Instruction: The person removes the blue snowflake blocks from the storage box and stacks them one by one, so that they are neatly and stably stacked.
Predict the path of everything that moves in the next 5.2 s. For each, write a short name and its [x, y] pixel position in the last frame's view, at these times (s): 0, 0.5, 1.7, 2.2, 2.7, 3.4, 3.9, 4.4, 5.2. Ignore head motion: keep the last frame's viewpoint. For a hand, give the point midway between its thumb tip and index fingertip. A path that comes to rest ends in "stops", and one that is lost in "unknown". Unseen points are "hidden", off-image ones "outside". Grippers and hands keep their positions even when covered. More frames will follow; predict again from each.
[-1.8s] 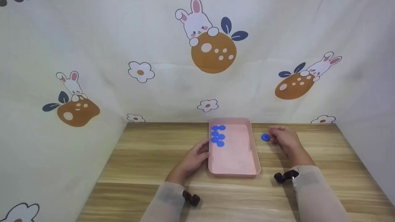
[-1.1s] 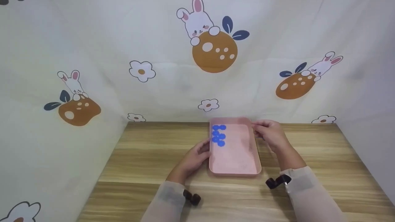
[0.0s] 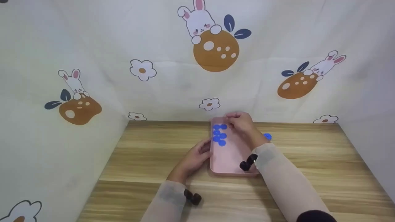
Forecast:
blue snowflake block: [223, 126] [223, 126] [224, 128] [224, 128] [225, 126] [224, 120] [229, 116] [254, 120] [270, 130]
right hand: [225, 120] [223, 121] [223, 129] [223, 130] [224, 127] [225, 119] [231, 116] [254, 119] [270, 130]

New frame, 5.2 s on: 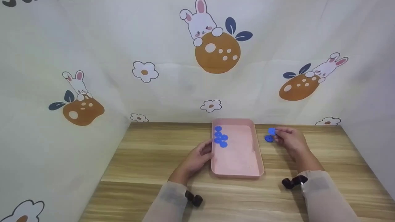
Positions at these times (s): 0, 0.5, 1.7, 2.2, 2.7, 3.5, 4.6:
right hand: [272, 132] [270, 136] [271, 135] [265, 131] [253, 126] [230, 121] [220, 132]

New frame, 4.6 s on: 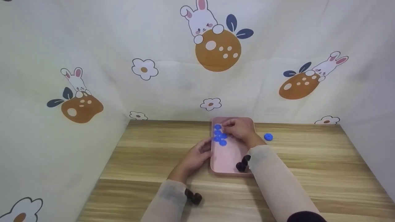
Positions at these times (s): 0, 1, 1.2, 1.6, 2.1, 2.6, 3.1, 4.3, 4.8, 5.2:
blue snowflake block: [224, 136] [223, 134] [224, 134] [223, 134] [224, 128] [229, 118] [251, 120] [270, 134] stops
right hand: [220, 130] [221, 135] [221, 135] [222, 133] [223, 125] [230, 116] [252, 119] [270, 134] stops

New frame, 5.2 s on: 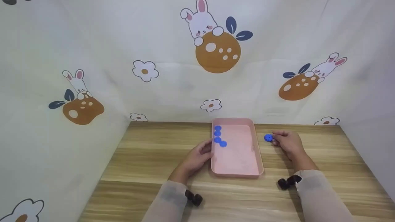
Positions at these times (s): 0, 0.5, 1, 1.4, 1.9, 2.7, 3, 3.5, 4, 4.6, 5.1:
blue snowflake block: [223, 144] [223, 144] [223, 144] [223, 144] [223, 144] [223, 144] [223, 144] [223, 144] [224, 143] [223, 141] [224, 130]
right hand: [270, 136] [271, 135] [263, 130] [250, 125] [235, 121] [221, 131] [220, 138] [221, 145] [220, 145] [221, 137] [224, 128]

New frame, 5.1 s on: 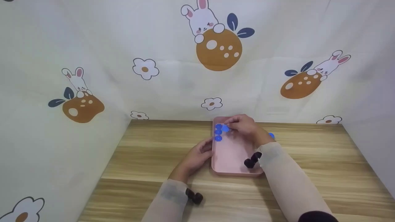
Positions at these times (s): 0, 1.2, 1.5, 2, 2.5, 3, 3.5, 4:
blue snowflake block: [225, 128] [266, 127] [272, 131] [271, 134] stops
right hand: [224, 126] [266, 126] [272, 130] [271, 133] [271, 134] [271, 134] [272, 132] [256, 128]

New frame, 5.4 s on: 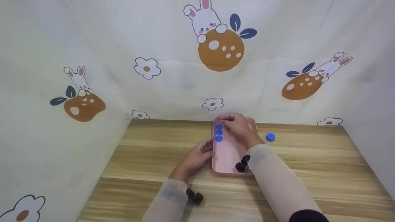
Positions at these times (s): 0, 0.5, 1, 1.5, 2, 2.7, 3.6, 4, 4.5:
blue snowflake block: [219, 139] [219, 139] [219, 139] [219, 140] [219, 138] [222, 118] [261, 121] [272, 126] [272, 134]
right hand: [218, 122] [218, 135] [218, 139] [217, 142] [218, 136] [222, 117] [261, 120] [272, 125] [272, 134]

